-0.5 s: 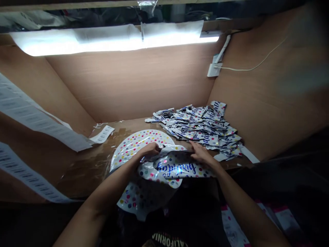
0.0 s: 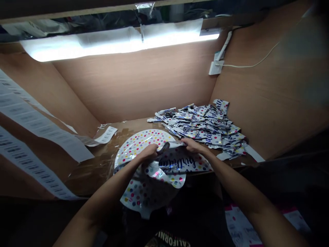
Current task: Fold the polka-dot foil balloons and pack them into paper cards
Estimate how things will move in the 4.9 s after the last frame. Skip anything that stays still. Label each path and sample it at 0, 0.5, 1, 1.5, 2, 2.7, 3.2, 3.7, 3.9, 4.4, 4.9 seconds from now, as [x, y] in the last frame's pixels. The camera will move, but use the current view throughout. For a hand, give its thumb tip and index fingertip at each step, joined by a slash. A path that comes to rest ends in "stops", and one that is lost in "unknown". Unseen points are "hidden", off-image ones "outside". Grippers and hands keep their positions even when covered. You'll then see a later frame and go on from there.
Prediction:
polka-dot foil birthday balloon: [175, 162] [166, 130] [161, 162] [164, 157] [162, 130] [170, 160] [165, 166] [168, 174] [168, 171] [169, 118] hidden
polka-dot foil birthday balloon: [141, 172] [141, 172] [141, 172] [141, 172] [141, 172] [141, 172] [141, 172] [141, 172] [141, 172] [141, 172] [141, 159]
left hand: [159, 156]/[159, 154] [141, 139]/[145, 136] [143, 180]/[151, 175] [154, 160]/[155, 153] [160, 134]/[162, 128] [154, 152]/[155, 151] [161, 163]/[160, 161] [164, 165]/[160, 173] [159, 165]/[156, 172] [152, 173]/[155, 162] [145, 171]/[147, 163]
right hand: [185, 149]/[183, 148] [187, 140]/[185, 141] [185, 171]/[181, 172] [178, 153]/[181, 153] [177, 136]/[181, 132] [171, 148]/[169, 148] [170, 158]/[168, 153] [170, 163]/[168, 163] [169, 158]/[169, 161] [170, 128]/[172, 126] [164, 160]/[170, 165]

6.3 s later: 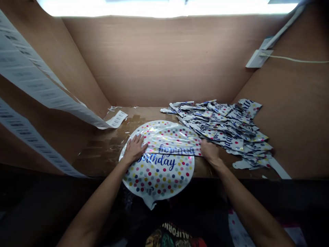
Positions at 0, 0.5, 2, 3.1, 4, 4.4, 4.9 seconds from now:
polka-dot foil birthday balloon: [170, 143] [190, 162] [196, 159] [195, 182] hidden hidden hidden
polka-dot foil birthday balloon: [158, 167] [158, 167] [158, 167] [158, 167] [158, 167] [159, 146] [162, 147]
left hand: [145, 145]/[143, 137] [174, 151]/[168, 148] [179, 156]/[178, 154] [170, 170]/[173, 169] [161, 173]/[165, 162] [163, 155]/[160, 160] [148, 169]/[154, 153]
right hand: [200, 144]/[201, 147] [212, 159]/[216, 157] [194, 157]/[193, 154] [189, 167]/[187, 167] unknown

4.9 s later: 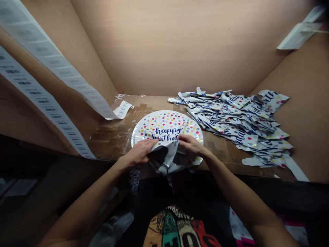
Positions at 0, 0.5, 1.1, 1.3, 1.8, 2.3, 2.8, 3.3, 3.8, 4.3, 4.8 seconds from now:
polka-dot foil birthday balloon: [168, 137] [164, 138] [171, 128] [190, 146] [199, 160] hidden [194, 155] [203, 155] [270, 167] [233, 166] [224, 179]
left hand: [153, 157]/[159, 142] [139, 137]/[143, 137] [153, 129]/[151, 123] [155, 128]/[152, 124] [178, 145]/[172, 138] [174, 134]/[175, 134] [159, 154]/[161, 155] [183, 147]/[180, 143] [186, 150]/[187, 150] [187, 156]/[184, 158] unknown
right hand: [178, 141]/[177, 144] [200, 152]/[193, 149] [200, 131]/[202, 133] [221, 146]/[223, 149] [217, 145]/[218, 147] [210, 130]/[206, 125] [206, 164]/[201, 163] [209, 152]/[210, 153] [200, 150]/[196, 146] [198, 149]/[193, 145] [199, 157]/[199, 159]

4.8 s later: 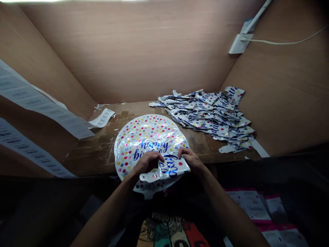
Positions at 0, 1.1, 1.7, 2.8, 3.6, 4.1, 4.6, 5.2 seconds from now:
polka-dot foil birthday balloon: [169, 167] [182, 90] hidden hidden hidden hidden hidden hidden
polka-dot foil birthday balloon: [148, 148] [148, 148] [147, 145] [150, 156] [161, 154] [151, 137] [171, 140] [178, 143]
right hand: [179, 155]/[180, 156] [186, 83]/[190, 82] [168, 153]/[172, 157] [170, 141]/[177, 144] [186, 147]/[186, 150] [180, 134]/[181, 137] [203, 142]/[206, 142] [207, 140]/[205, 144]

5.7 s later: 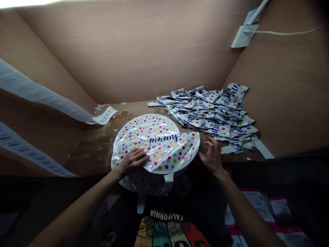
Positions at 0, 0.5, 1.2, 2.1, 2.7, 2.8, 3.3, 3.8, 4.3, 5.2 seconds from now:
polka-dot foil birthday balloon: [164, 151] [155, 153] [157, 151] [167, 155] [164, 158] [161, 156] [159, 161] [161, 145] [191, 93] hidden
polka-dot foil birthday balloon: [139, 136] [139, 136] [139, 136] [139, 136] [139, 136] [139, 136] [139, 136] [139, 136] [139, 136] [142, 143]
left hand: [145, 159]/[150, 159] [138, 168]/[140, 166] [134, 158]/[133, 162] [162, 154]/[162, 156] [161, 157]/[161, 157] [158, 154]/[158, 153] [151, 151]/[153, 154] [154, 140]/[156, 143] [148, 162]/[153, 153] [144, 155]/[141, 159]
right hand: [199, 150]/[203, 141] [173, 167]/[165, 161] [177, 150]/[179, 153] [171, 151]/[169, 150] [172, 140]/[171, 139] [169, 144]/[167, 141] [167, 154]/[166, 157] [168, 136]/[168, 140] [195, 97]/[195, 101] [157, 157]/[162, 160]

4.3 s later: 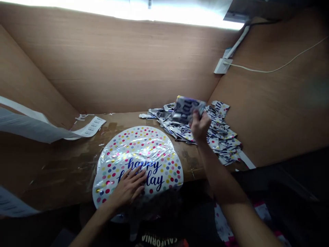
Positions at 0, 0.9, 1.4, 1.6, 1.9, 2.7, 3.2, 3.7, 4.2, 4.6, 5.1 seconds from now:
polka-dot foil birthday balloon: [139, 168] [139, 161] [135, 157] [134, 158] [142, 164] [152, 150] [163, 166] [157, 160] [155, 167] [159, 163] [164, 177]
left hand: [143, 182]/[148, 171] [138, 174]/[134, 179] [125, 195]/[129, 190] [124, 189]/[122, 162] unknown
right hand: [192, 114]/[192, 116] [153, 176]/[158, 178] [168, 151]/[176, 155] [164, 155]/[173, 158] [174, 187]/[166, 174] [180, 146]/[183, 148] [193, 161]/[196, 161] unknown

